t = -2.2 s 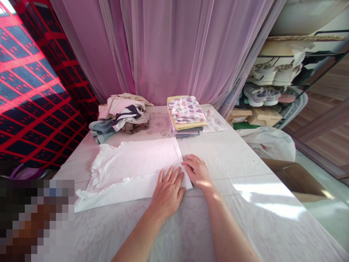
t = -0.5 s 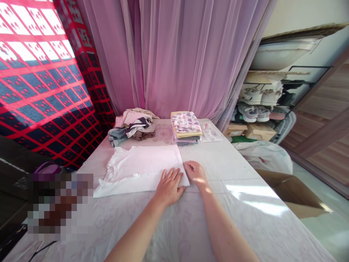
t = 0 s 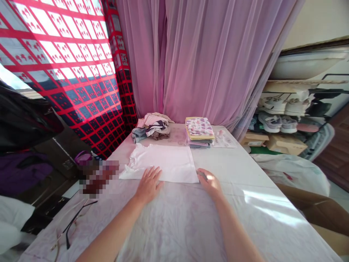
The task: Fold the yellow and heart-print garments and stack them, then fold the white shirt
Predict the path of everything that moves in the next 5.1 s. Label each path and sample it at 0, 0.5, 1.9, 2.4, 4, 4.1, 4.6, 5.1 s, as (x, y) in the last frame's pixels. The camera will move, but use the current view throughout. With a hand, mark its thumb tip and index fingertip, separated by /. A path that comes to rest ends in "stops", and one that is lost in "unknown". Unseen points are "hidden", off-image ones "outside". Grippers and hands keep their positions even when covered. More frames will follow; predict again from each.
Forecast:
left hand: (162, 182)/(163, 172) (124, 174)/(120, 166) (126, 170)/(125, 171) (134, 173)/(137, 170) (138, 147)/(137, 148) (136, 148)/(136, 148) (130, 160)/(136, 159) (131, 156)/(133, 158)
right hand: (199, 174)/(196, 170) (199, 176)/(198, 174) (195, 171)/(194, 171) (189, 173)/(186, 168) (189, 150)/(187, 150) (189, 149)/(187, 149) (193, 161)/(188, 159) (192, 164)/(187, 162)

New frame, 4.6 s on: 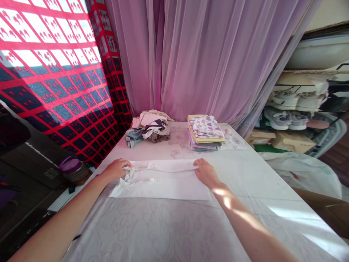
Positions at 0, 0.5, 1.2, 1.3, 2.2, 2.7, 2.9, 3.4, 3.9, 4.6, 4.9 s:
left hand: (124, 171)/(131, 168) (125, 165)/(127, 167) (130, 165)/(127, 161) (131, 166)/(128, 159) (135, 160)/(134, 156) (130, 164)/(133, 158) (129, 165)/(131, 160) (163, 174)/(164, 166) (158, 168)/(159, 168) (164, 176)/(166, 171) (160, 175)/(164, 172)
right hand: (200, 169)/(193, 166) (199, 172)/(192, 170) (195, 166)/(191, 164) (195, 166)/(191, 164) (196, 159)/(192, 155) (198, 164)/(194, 160) (199, 164)/(193, 161) (170, 170)/(169, 162) (186, 172)/(185, 164) (188, 174)/(185, 171) (192, 172)/(190, 174)

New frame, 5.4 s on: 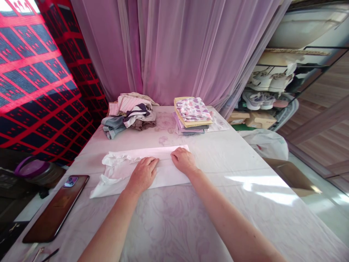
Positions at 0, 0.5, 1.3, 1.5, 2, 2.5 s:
right hand: (173, 155)/(172, 157) (175, 150)/(171, 149) (185, 145)/(185, 146) (186, 144)/(185, 144) (159, 155)/(159, 146) (172, 151)/(172, 143)

